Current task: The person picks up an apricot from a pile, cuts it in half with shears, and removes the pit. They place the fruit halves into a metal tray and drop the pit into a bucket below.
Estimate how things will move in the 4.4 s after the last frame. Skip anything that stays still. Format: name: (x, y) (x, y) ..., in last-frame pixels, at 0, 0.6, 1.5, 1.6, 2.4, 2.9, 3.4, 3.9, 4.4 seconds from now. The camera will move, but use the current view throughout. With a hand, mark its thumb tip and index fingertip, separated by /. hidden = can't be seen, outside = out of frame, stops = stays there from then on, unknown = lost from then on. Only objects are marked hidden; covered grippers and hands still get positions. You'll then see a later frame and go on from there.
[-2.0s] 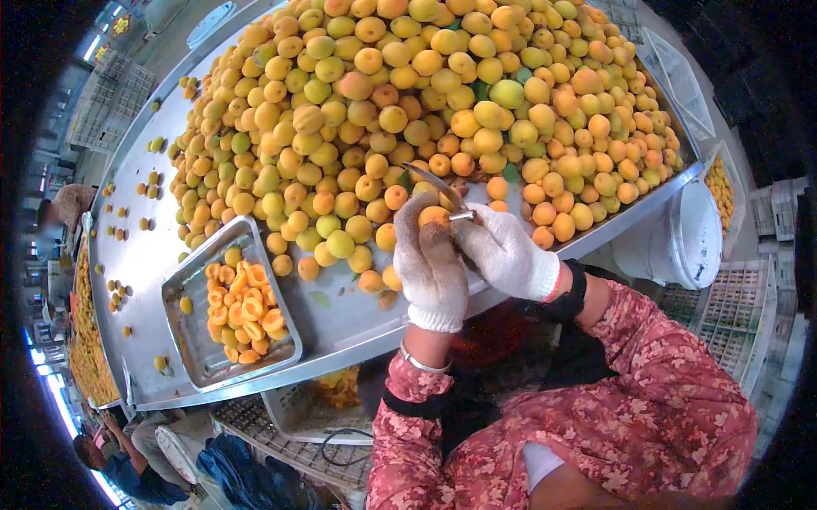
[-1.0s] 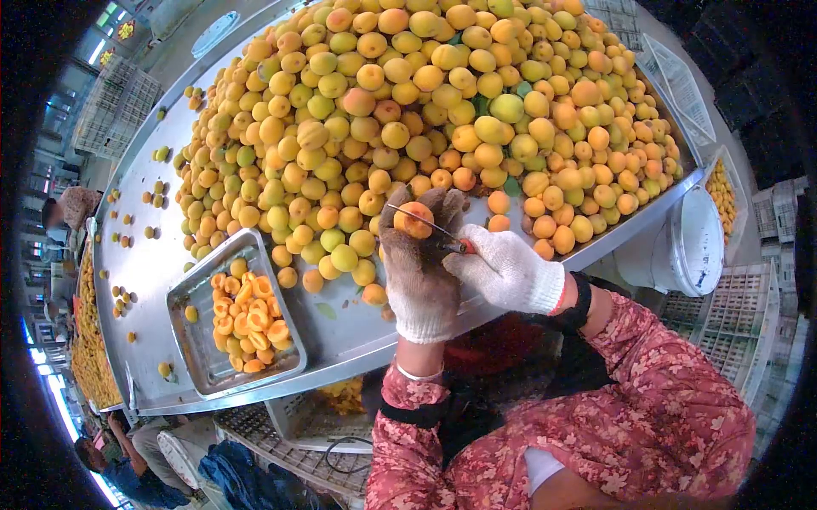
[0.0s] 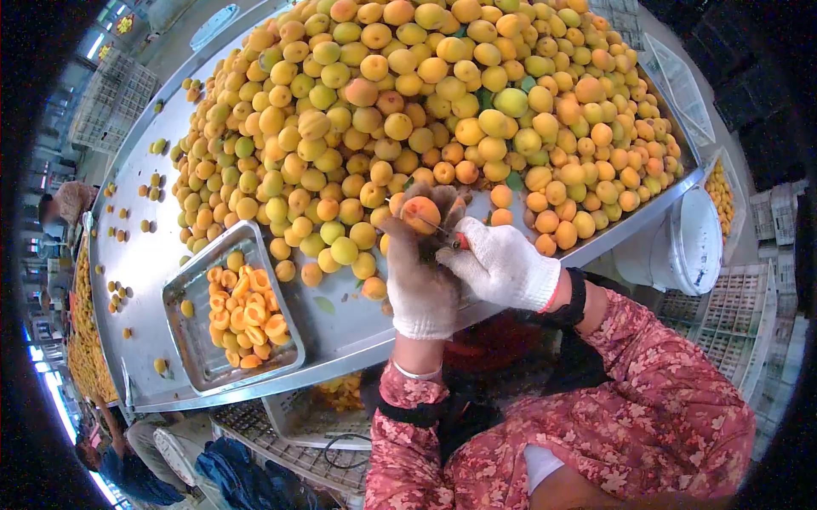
curved knife with red handle: (453, 237) (454, 234) (454, 229) (455, 230) (458, 225) (461, 233) (456, 237) (465, 235) (473, 227)
orange apricot with red blush: (420, 215) (425, 214) (416, 211) (418, 212) (429, 209) (432, 212) (423, 216) (437, 224) (454, 215)
left hand: (402, 222)/(424, 188) (399, 222)/(423, 189) (407, 210)/(420, 191) (406, 211)/(426, 195) (390, 210)/(452, 195) (426, 209)/(457, 202) (439, 214)/(443, 204) (445, 219)/(456, 197) (460, 223)/(449, 192)
right hand: (444, 260)/(459, 243) (443, 258)/(461, 240) (447, 251)/(461, 242) (446, 252)/(461, 243) (452, 249)/(462, 239) (456, 254)/(462, 253) (457, 256)/(456, 261) (468, 251)/(461, 242) (481, 241)/(466, 184)

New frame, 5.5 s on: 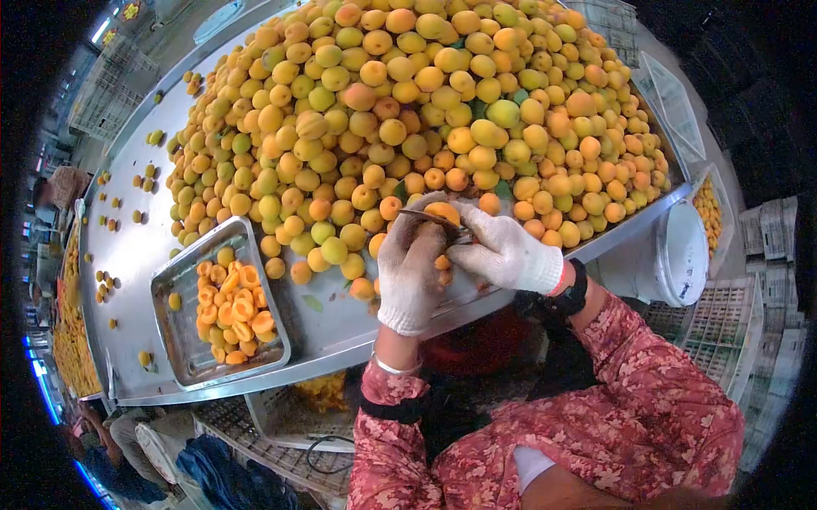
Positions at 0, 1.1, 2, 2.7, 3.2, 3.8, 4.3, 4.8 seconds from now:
curved knife with red handle: (462, 232) (490, 197) (575, 152) (545, 157) (524, 171) (475, 196) (525, 165) (545, 155)
orange apricot with red blush: (440, 217) (463, 223) (471, 230) (479, 234) (475, 235) (453, 215) (380, 233) hidden
left hand: (441, 235)/(446, 209) (470, 257)/(466, 228) (479, 239)/(462, 215) (483, 245)/(474, 219) (480, 254)/(481, 228) (455, 237)/(446, 200) (392, 254)/(370, 224) (404, 249)/(396, 221)
right hand: (457, 253)/(445, 206) (471, 211)/(465, 211) (549, 140)/(541, 135) (536, 134)/(521, 148) (527, 133)/(516, 151) (453, 219)/(455, 196) (503, 165)/(496, 171) (552, 136)/(532, 141)

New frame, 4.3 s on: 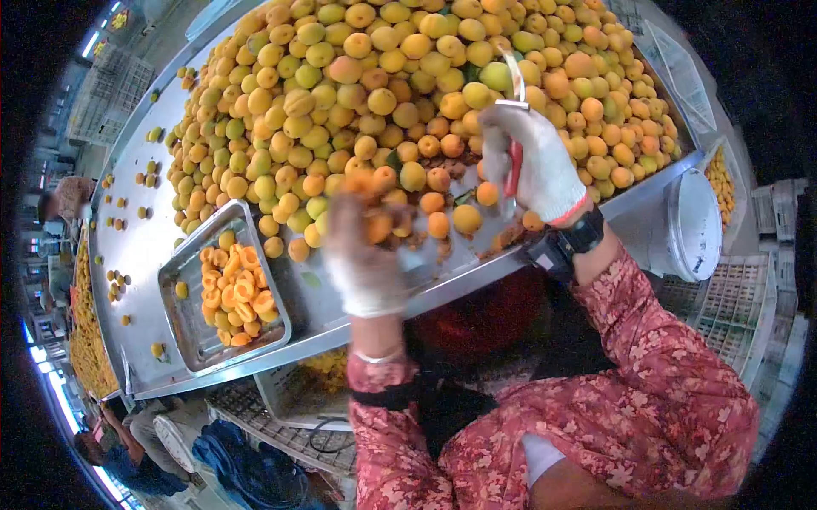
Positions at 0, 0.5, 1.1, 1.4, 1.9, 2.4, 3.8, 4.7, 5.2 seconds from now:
curved knife with red handle: (517, 125) (539, 113) (506, 149) (472, 145) (474, 151) (467, 161) (465, 167) (462, 190) (454, 200)
yellow apricot: (466, 219) (466, 219) (468, 189) (447, 168) (427, 167) (430, 172) (410, 171) (398, 182) (399, 183)
left hand: (384, 225)/(359, 196) (392, 218)/(382, 189) (457, 209)/(453, 181) (455, 187)/(436, 151) (424, 175)/(416, 145) (427, 177)/(428, 145) (438, 183)/(404, 144) (412, 189)/(396, 155) (398, 188)/(407, 148)
right hand: (492, 125)/(488, 133) (546, 93)/(525, 100) (500, 133)/(484, 132) (458, 170)/(458, 150) (464, 168)/(454, 157) (455, 176)/(458, 170) (457, 184)/(445, 187) (459, 204)/(456, 186) (442, 223)/(454, 205)

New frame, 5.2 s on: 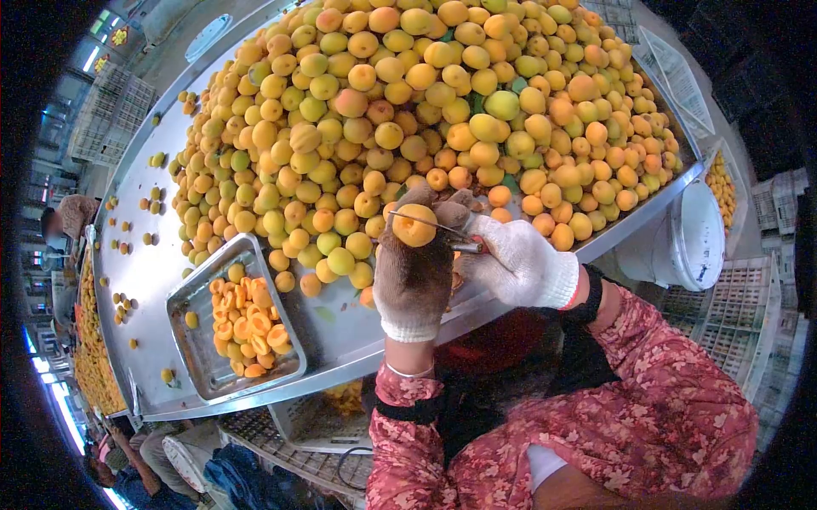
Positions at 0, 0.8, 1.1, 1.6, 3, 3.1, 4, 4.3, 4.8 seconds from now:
curved knife with red handle: (467, 241) (457, 237) (454, 240) (451, 237) (452, 233) (453, 233) (452, 245) (458, 245) (466, 237)
yellow apricot: (414, 226) (418, 220) (417, 219) (413, 217) (415, 220) (411, 220) (414, 233) (430, 231) (436, 222)
left hand: (413, 232)/(419, 188) (402, 228)/(423, 187) (396, 222)/(427, 188) (418, 224)/(423, 194) (394, 224)/(435, 203) (420, 224)/(436, 201) (423, 228)/(424, 204) (440, 228)/(434, 195) (452, 230)/(428, 195)
right hand: (456, 264)/(467, 245) (448, 262)/(453, 242) (444, 259)/(457, 239) (441, 257)/(457, 237) (445, 258)/(450, 252) (446, 257)/(452, 248) (446, 267)/(454, 273) (453, 267)/(467, 254) (463, 253)/(457, 196)

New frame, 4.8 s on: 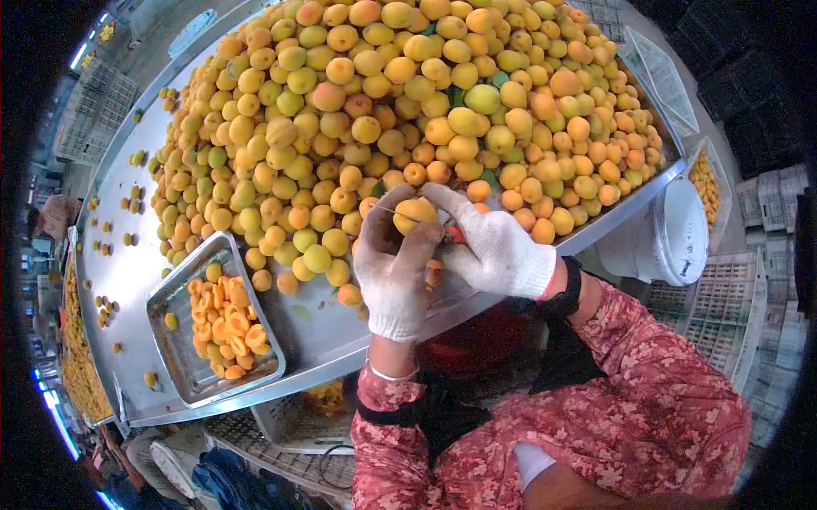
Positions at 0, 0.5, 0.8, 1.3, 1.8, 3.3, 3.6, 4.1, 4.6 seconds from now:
curved knife with red handle: (444, 232) (444, 232) (443, 234) (453, 213) (453, 213) (512, 139) (510, 137) (496, 171) (481, 169)
yellow apricot: (414, 217) (418, 217) (414, 219) (411, 212) (391, 209) (449, 241) stops
left hand: (429, 224)/(405, 189) (428, 228)/(412, 193) (422, 232)/(408, 193) (418, 226)/(403, 192) (419, 226)/(407, 202) (462, 244)/(440, 206) (462, 247)/(441, 205) (468, 249)/(463, 206) (462, 241)/(438, 201)
right hand: (442, 248)/(435, 190) (441, 251)/(426, 190) (444, 251)/(424, 193) (440, 240)/(425, 193) (438, 233)/(431, 187) (481, 131)/(476, 138) (485, 125)/(482, 144) (494, 127)/(487, 149) (458, 203)/(463, 168)

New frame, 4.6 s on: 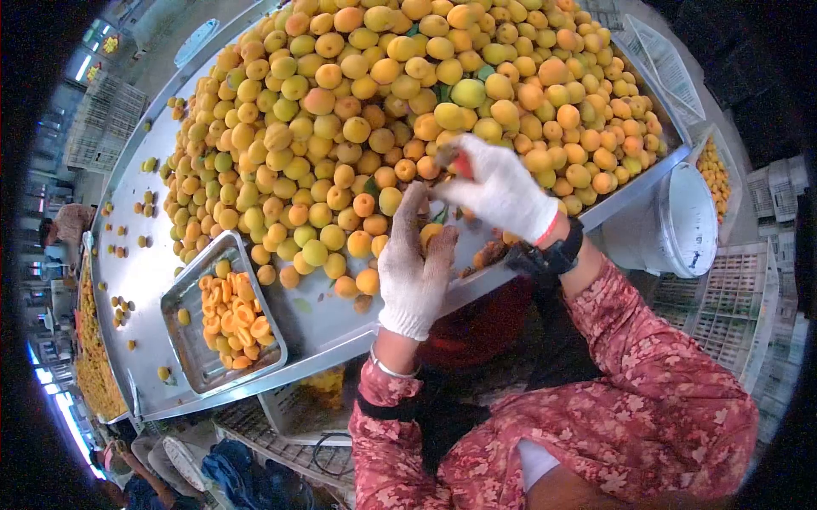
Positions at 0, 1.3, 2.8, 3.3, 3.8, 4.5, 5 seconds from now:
curved knife with red handle: (460, 161) (564, 109) (515, 126) (469, 164) (448, 187) (427, 219) (417, 217)
large yellow-orange apricot: hidden (448, 147) (423, 165) (428, 193) (399, 210) (391, 228) (387, 230)
left hand: (444, 232)/(420, 194) (456, 155)/(423, 129) (422, 164)/(419, 142) (418, 209)/(427, 190) (426, 215)/(395, 182) (372, 236)/(382, 206) (386, 225)/(388, 206)
right hand: (438, 195)/(443, 161) (558, 94)/(537, 111) (512, 123)/(501, 136) (448, 201)/(432, 172) (449, 203)/(433, 194) (417, 240)/(426, 238) (414, 218)/(416, 257)

